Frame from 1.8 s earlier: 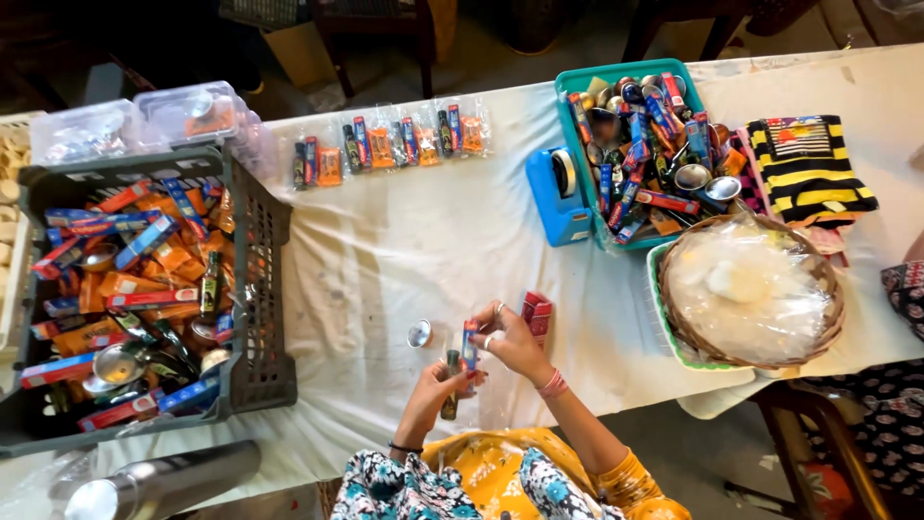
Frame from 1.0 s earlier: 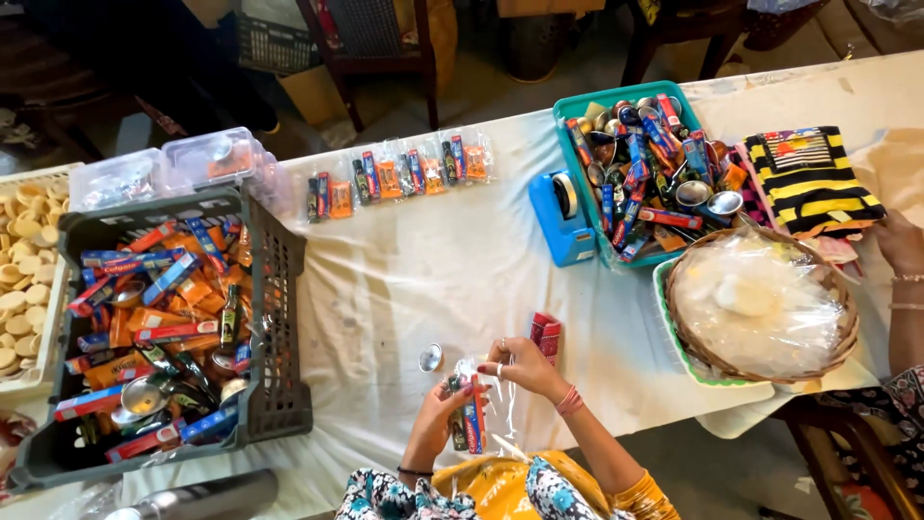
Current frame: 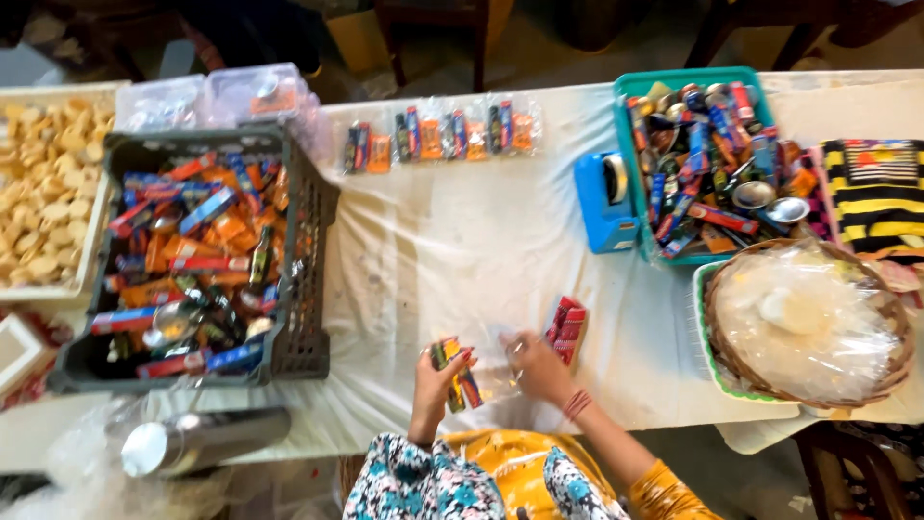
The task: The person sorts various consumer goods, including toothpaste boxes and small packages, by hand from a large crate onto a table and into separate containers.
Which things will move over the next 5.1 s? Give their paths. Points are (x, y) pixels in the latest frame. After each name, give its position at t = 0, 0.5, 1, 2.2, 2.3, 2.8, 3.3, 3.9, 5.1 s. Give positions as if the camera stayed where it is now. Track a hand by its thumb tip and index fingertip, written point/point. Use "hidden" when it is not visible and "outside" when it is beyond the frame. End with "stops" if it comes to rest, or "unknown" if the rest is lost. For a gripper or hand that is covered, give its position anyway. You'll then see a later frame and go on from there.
clear pouch with toothpaste box and dark bottle: (459, 376) (465, 382) (462, 381) (474, 395) (474, 394) (478, 391) (478, 386) (481, 362) (487, 358)
small round metal cup: (510, 339) (485, 313) (481, 341) (490, 360) (489, 363) (498, 386) (498, 403) (508, 372) (513, 370)
left hand: (461, 354)/(453, 341) (482, 372)/(474, 347) (479, 371)/(472, 348) (483, 369)/(489, 353) (479, 365)/(484, 352) (479, 365)/(484, 347) (478, 361)/(483, 350) (482, 360)/(487, 345) (470, 349)/(477, 331)
right hand: (515, 367)/(503, 347) (497, 318)/(489, 281) (499, 343)/(481, 328) (493, 348)/(482, 340) (490, 358)/(477, 342) (511, 360)/(493, 366) (506, 383)/(496, 376) (505, 375)/(498, 353) (523, 349)/(531, 350)

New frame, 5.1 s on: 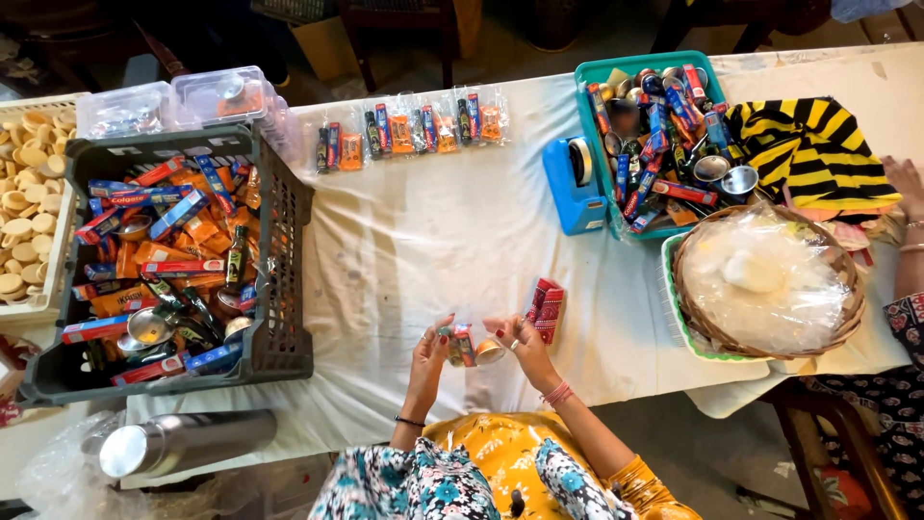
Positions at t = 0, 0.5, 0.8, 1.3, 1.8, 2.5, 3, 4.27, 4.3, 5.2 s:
clear pouch with toothpaste box and dark bottle: (465, 345) (465, 336) (458, 324) (453, 313) (446, 208) (337, 140) (319, 128) stops
small round metal cup: (489, 351) (488, 345) (480, 339) (475, 327) (419, 244) (356, 151) hidden (329, 134) stops
left hand: (448, 337)/(453, 320) (434, 321)/(446, 309) (427, 306)/(437, 298) (422, 300)/(431, 294) (392, 316)/(372, 298) (398, 318)/(376, 300) (393, 317)/(374, 300) (394, 320)/(375, 302) (394, 320)/(375, 302) (390, 304)/(371, 285)
right hand: (499, 334)/(507, 335) (493, 330)/(481, 322) (490, 319)/(476, 314) (486, 312)/(475, 309) (475, 223)/(469, 214) (367, 139)/(368, 133) (341, 164)/(320, 137) (382, 162)/(390, 123) (382, 162)/(393, 122) (486, 230)/(505, 211)

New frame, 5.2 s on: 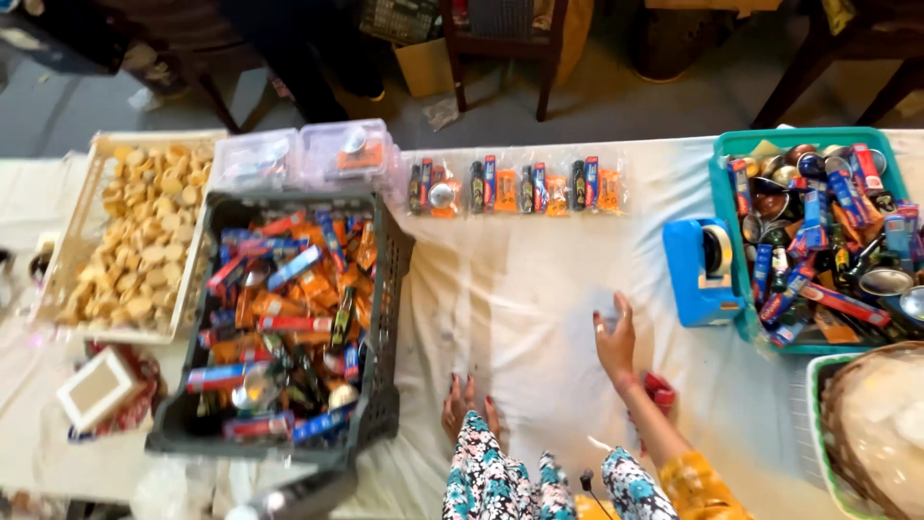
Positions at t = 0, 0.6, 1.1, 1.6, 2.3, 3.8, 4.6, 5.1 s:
small orange packet: hidden hidden hidden hidden hidden (261, 344) (253, 355) (378, 374)
left hand: (486, 389)/(469, 367) (450, 350)/(449, 344) (360, 332)/(339, 317) (252, 365)/(238, 371) (327, 344)/(309, 343) (214, 351)/(229, 337) (282, 329)/(256, 329) (307, 345)/(287, 337)
right hand: (596, 312)/(619, 291) (629, 416)/(637, 390) (627, 431)/(634, 406) (628, 427)/(633, 405) (626, 429)/(631, 408) (626, 428)/(631, 406) (626, 429)/(634, 408) (631, 434)/(637, 411)

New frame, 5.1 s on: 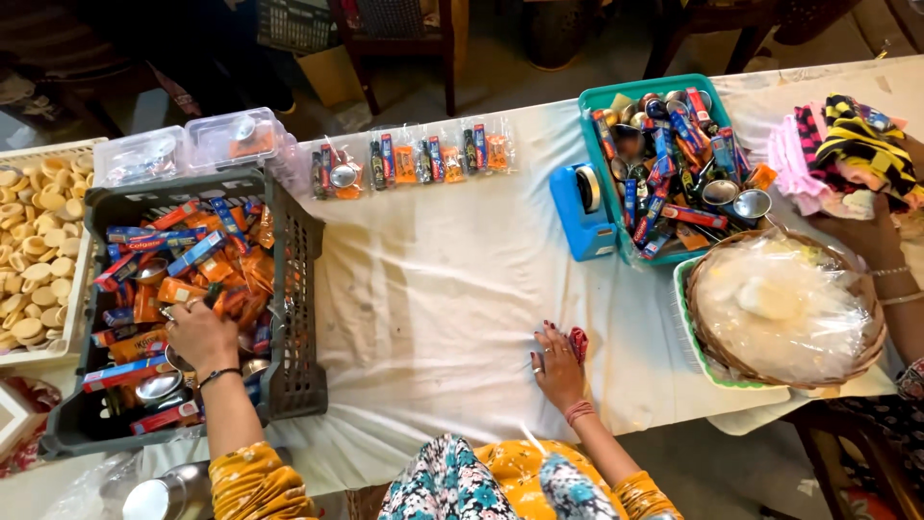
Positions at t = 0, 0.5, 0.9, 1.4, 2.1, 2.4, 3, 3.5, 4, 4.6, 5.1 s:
folded red checked cloth: (577, 344) (577, 344) (577, 344) (577, 344) (577, 344) (577, 344) (574, 344) (572, 330) (486, 311) (469, 327) (474, 374)
small orange packet: (290, 324) (398, 332) (454, 349) (451, 349) (451, 349) (451, 349) (420, 348) (394, 348) (475, 342) (484, 361) (492, 377)
small dark green bottle: hidden hidden (444, 337) (444, 337) (444, 337) (444, 337) (423, 325) (412, 346) stops
small blue and red toothpaste box: hidden (422, 319) (455, 353) (455, 353) (455, 353) (455, 353) (434, 334) (425, 359) stops
left hand: (223, 316)/(201, 308) (417, 333)/(410, 325) (443, 345)/(421, 329) (411, 338)/(400, 349) (434, 320)/(400, 311) (429, 318)/(399, 326) (442, 352)/(437, 326) (382, 349)/(385, 332) (452, 339)/(474, 318) (479, 363)/(471, 324) (559, 465)/(515, 390)
right hand: (535, 355)/(538, 333) (534, 357)/(537, 336) (536, 357)/(540, 337) (472, 390)/(467, 359) outside outside (562, 366)/(568, 343) (597, 334)/(585, 324) (495, 348)/(481, 329) (494, 353)/(482, 327) (505, 371)/(489, 361)

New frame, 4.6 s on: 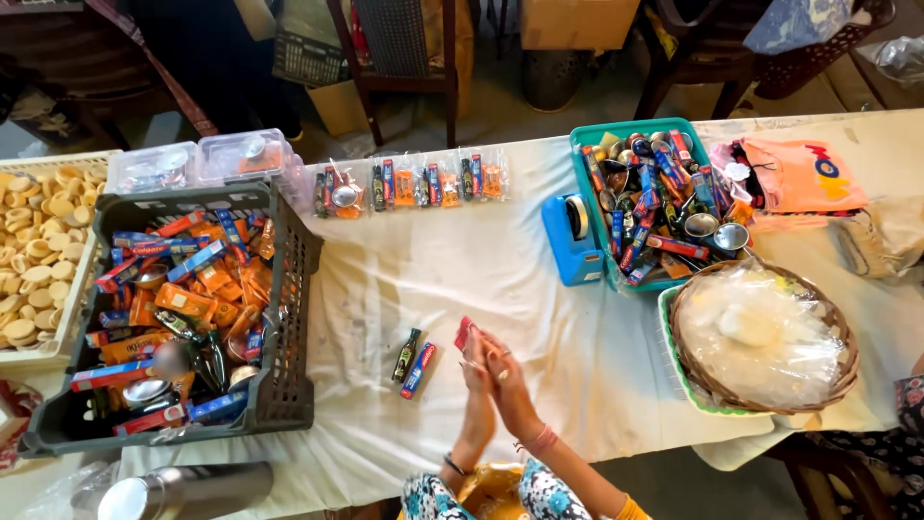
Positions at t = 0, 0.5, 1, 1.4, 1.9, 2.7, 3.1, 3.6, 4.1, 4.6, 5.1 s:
folded red checked cloth: (465, 335) (468, 384) (483, 367) (479, 341) (459, 346) (472, 337) (504, 369) (508, 365) (475, 351) (480, 342) (485, 360)
small orange packet: (478, 372) (485, 388) (498, 373) hidden hidden (469, 377) (484, 359) (492, 388) (483, 371) (475, 354) (487, 396)
left hand: (473, 367)/(467, 332) (547, 456)/(506, 388) (527, 378)/(484, 330) (464, 358)/(478, 334) (435, 357)/(450, 337) (445, 357)/(474, 339) (480, 363)/(485, 345) (490, 369)/(489, 358) (458, 362)/(479, 351) (468, 358)/(484, 349) (479, 366)/(491, 369)
right hand: (488, 360)/(477, 335) (498, 382)/(483, 373) (514, 376)/(500, 362) (479, 389)/(475, 350) (459, 390)/(460, 349) (483, 370)/(473, 342) (505, 353)/(497, 340) (510, 351)/(504, 351) (481, 374)/(474, 350) (487, 375)/(480, 344) (494, 349)/(487, 351)

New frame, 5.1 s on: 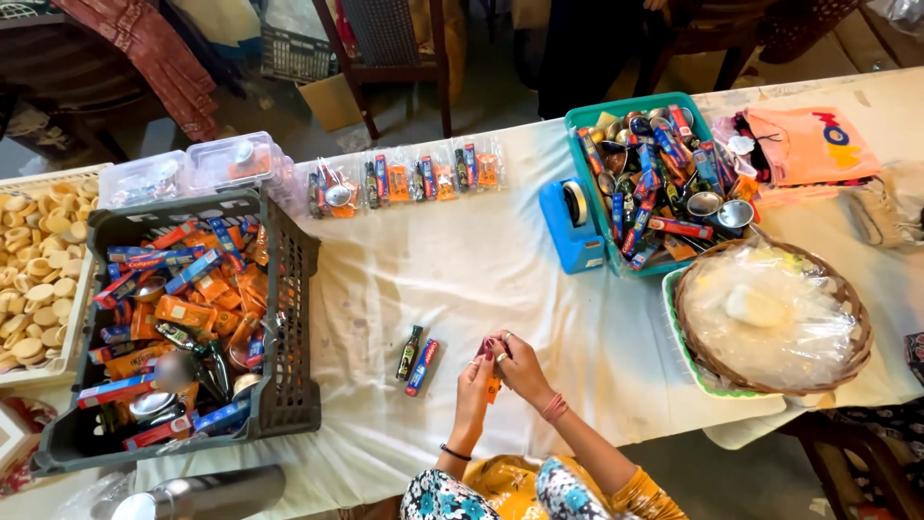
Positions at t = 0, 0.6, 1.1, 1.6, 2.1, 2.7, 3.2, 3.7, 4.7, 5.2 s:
folded red checked cloth: (488, 351) (483, 380) (495, 374) (482, 355) (452, 391) (484, 344) (490, 326) (461, 337) (465, 328) (456, 351)
small orange packet: (492, 386) (468, 345) (463, 338) (458, 360) (447, 357) (462, 341) (478, 326) (458, 319) (464, 346) (446, 328)
left hand: (482, 356)/(494, 358) (462, 352)/(460, 345) (473, 353)/(472, 346) (444, 352)/(453, 329) (433, 353)/(445, 335) (466, 337)/(482, 318) (465, 336)/(480, 316) (436, 338)/(466, 318) (441, 340)/(470, 323) (430, 343)/(451, 325)
right hand: (496, 339)/(489, 341) (479, 377)/(470, 370) (492, 357)/(485, 368) (490, 366)/(478, 356) (458, 413)/(446, 378) (486, 353)/(482, 321) (490, 351)/(486, 317) (477, 370)/(460, 342) (480, 354)/(467, 332) (473, 368)/(458, 352)

